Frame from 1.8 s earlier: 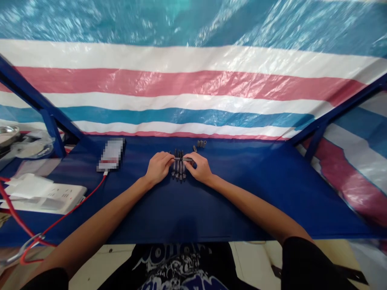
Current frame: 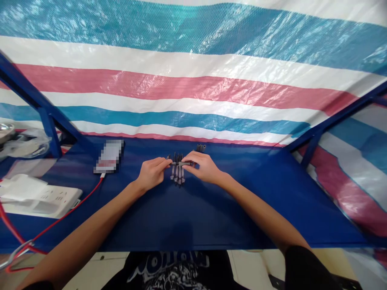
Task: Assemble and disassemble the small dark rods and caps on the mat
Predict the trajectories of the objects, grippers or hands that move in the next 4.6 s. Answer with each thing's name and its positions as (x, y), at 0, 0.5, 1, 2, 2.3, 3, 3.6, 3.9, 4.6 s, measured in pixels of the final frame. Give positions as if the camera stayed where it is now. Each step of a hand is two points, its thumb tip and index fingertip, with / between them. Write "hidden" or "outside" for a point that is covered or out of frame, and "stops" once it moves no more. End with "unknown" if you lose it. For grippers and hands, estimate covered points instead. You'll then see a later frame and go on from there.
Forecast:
left hand: (167, 163)/(172, 162) (168, 165)/(173, 165) (168, 167)/(174, 166) (169, 167)/(175, 166) (167, 164)/(173, 163) (169, 166)/(174, 165) (168, 168)/(176, 167) (171, 169)/(176, 170) (169, 166)/(175, 163)
right hand: (183, 166)/(182, 163) (182, 169)/(181, 167) (182, 170)/(181, 169) (181, 170)/(181, 168) (183, 167)/(182, 163) (183, 169)/(182, 167) (182, 170)/(185, 174) (183, 172)/(187, 176) (183, 168)/(182, 165)

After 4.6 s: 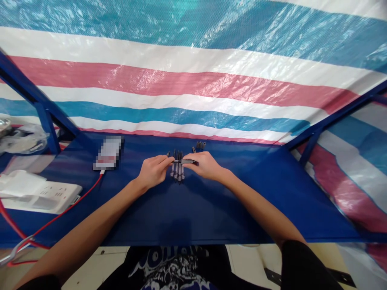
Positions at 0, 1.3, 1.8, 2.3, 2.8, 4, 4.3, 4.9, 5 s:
left hand: (169, 163)/(175, 160) (168, 166)/(179, 163) (175, 164)/(176, 162) (173, 163)/(175, 162) (171, 161)/(174, 160) (170, 166)/(175, 169) (171, 163)/(176, 163) stops
right hand: (183, 165)/(182, 163) (182, 168)/(185, 170) (182, 167)/(184, 166) (183, 166)/(185, 167) (183, 164)/(182, 161) (181, 167)/(180, 170) stops

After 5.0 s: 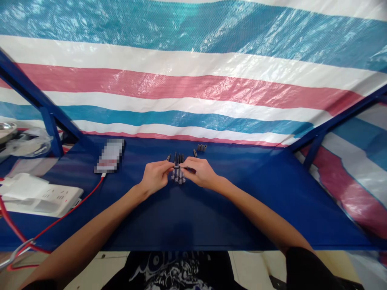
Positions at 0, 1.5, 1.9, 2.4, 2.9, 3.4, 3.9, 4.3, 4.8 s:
right hand: (181, 169)/(179, 170) (180, 172)/(177, 172) (181, 166)/(179, 164) (183, 162)/(181, 164) (184, 163)/(183, 162) (185, 164)/(183, 164) stops

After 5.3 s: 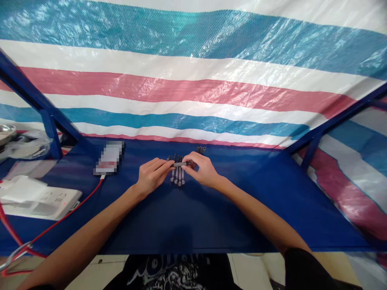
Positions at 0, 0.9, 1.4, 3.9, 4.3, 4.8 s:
left hand: (172, 167)/(176, 162) (175, 170)/(176, 165) (177, 172)/(177, 169) (174, 158)/(169, 161) (176, 160)/(168, 164) (174, 161)/(168, 166)

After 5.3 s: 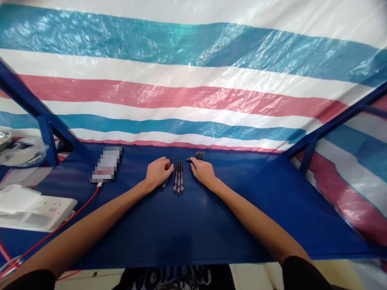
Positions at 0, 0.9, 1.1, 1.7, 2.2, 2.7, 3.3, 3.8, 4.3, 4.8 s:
thin dark pen: (168, 168) (158, 150) (162, 154) (172, 165) (173, 161) (173, 162) (173, 164) stops
left hand: (172, 164)/(167, 170) (158, 148)/(161, 151) (163, 155)/(165, 153) (172, 166)/(177, 162) (171, 163)/(175, 160) (170, 164)/(175, 161) (171, 165)/(175, 162) (175, 167)/(175, 165) stops

